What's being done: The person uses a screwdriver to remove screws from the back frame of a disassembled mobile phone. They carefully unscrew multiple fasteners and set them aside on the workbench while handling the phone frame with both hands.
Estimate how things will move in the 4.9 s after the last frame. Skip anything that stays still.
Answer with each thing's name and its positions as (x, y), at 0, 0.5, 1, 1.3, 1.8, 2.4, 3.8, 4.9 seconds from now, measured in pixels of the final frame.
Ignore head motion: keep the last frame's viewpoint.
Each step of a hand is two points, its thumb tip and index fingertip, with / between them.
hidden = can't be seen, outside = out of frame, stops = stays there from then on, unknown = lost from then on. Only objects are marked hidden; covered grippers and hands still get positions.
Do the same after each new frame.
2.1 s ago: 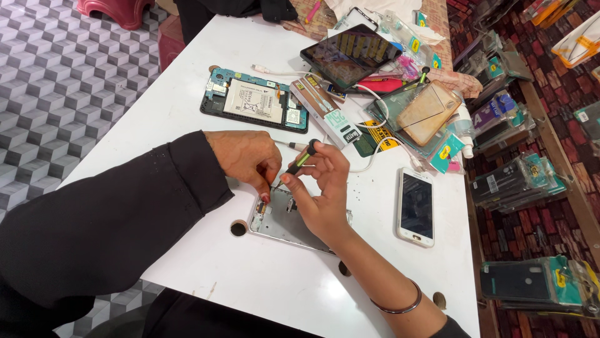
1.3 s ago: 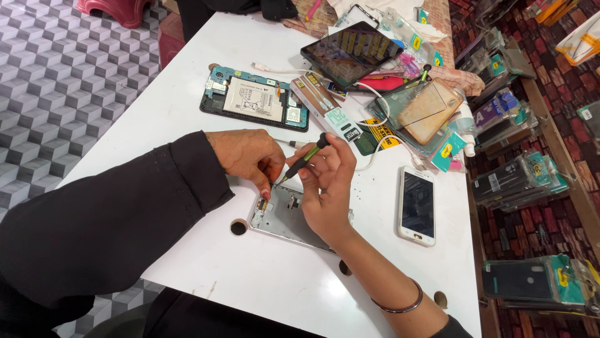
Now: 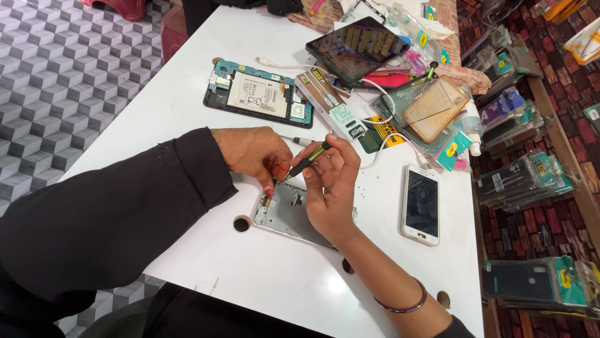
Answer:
black and green screwdriver: (307, 161) (307, 161) (319, 159) (319, 159) (306, 165) (308, 166) (300, 169) (303, 169)
right hand: (306, 169)/(328, 137) (306, 169)/(329, 138) (317, 167)/(348, 139) (318, 166)/(348, 138) (306, 173)/(327, 145) (304, 175)/(329, 150) (298, 176)/(318, 151) (301, 177)/(322, 155)

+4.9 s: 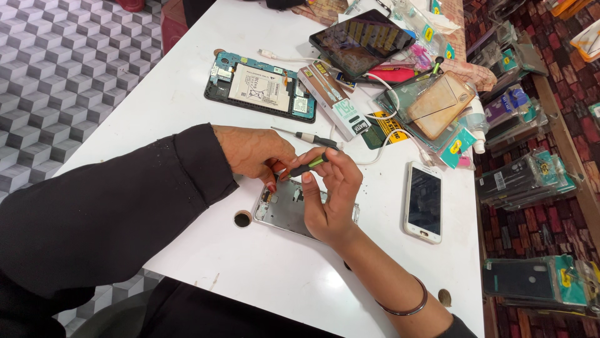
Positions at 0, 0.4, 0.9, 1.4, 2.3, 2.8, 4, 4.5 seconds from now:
black and green screwdriver: (307, 166) (309, 166) (282, 202) (268, 217) (272, 208) (265, 214) (292, 181) (348, 128)
left hand: (274, 192)/(278, 177) (274, 187)/(279, 176) (275, 177)/(282, 176) (279, 178)/(280, 176) (280, 178)/(277, 178) (278, 179)/(280, 177) (295, 153)/(296, 151) (304, 141)/(286, 142)
right hand: (304, 174)/(328, 153) (304, 175)/(328, 154) (280, 209)/(274, 202) (258, 225)/(250, 229) (281, 208)/(257, 215) (261, 226)/(252, 226) (287, 198)/(287, 195) (369, 128)/(372, 127)

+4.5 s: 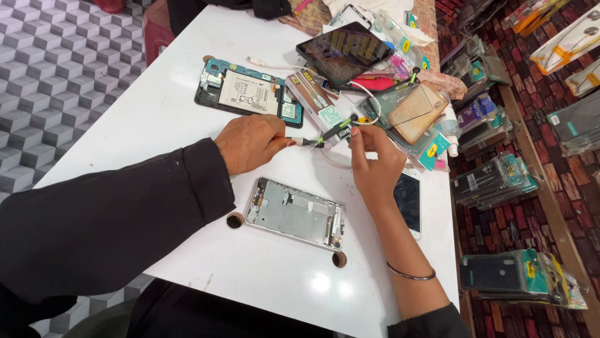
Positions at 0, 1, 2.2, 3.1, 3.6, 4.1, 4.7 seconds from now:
black and green screwdriver: (335, 131) (368, 114) (307, 166) (312, 142) (344, 124) (360, 166) (369, 158)
left hand: (292, 143)/(275, 144) (300, 161)/(287, 152) (287, 176)/(285, 171) (285, 178)/(297, 169) (281, 221)/(309, 172) (281, 226)/(310, 183) (285, 228)/(306, 189)
right hand: (354, 130)/(357, 129) (361, 129)/(369, 116) (302, 174)/(301, 172) (305, 165)/(303, 151) (341, 152)/(336, 135) (360, 178)/(359, 168) (376, 171)/(363, 149)

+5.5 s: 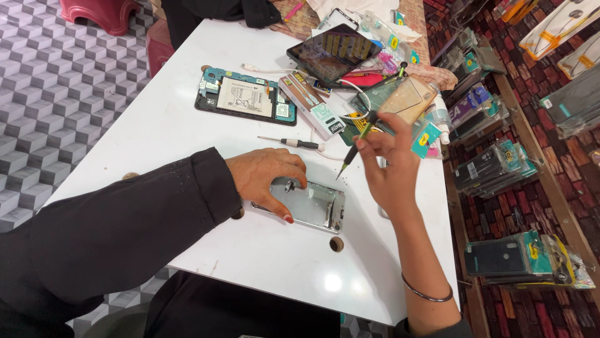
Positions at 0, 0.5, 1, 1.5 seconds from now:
silver phone frame: (298, 203) (297, 197) (287, 199) (285, 203)
left hand: (287, 223)/(300, 189) (294, 222)/(305, 175) (296, 213)/(314, 172) (293, 219)/(311, 180)
right hand: (360, 140)/(383, 115) (352, 144)/(373, 126) (361, 139)/(384, 118) (365, 137)/(388, 122)

